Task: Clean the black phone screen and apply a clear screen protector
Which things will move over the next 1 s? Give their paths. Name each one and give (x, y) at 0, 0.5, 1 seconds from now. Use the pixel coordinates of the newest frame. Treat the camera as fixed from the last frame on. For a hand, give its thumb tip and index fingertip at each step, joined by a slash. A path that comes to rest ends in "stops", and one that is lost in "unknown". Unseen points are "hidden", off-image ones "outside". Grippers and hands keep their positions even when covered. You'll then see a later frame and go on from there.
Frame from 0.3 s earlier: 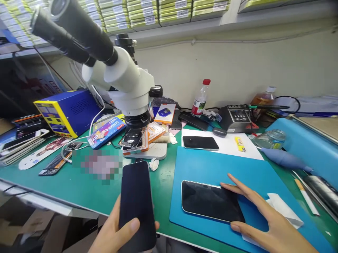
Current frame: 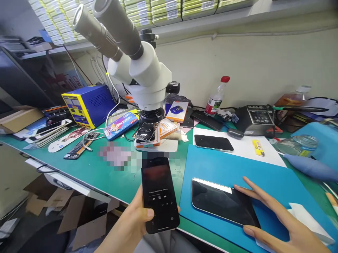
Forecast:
black smartphone: (160, 195) (157, 198) (149, 200)
left hand: (155, 208)/(161, 173) (156, 241)/(162, 181) (152, 224)/(151, 178)

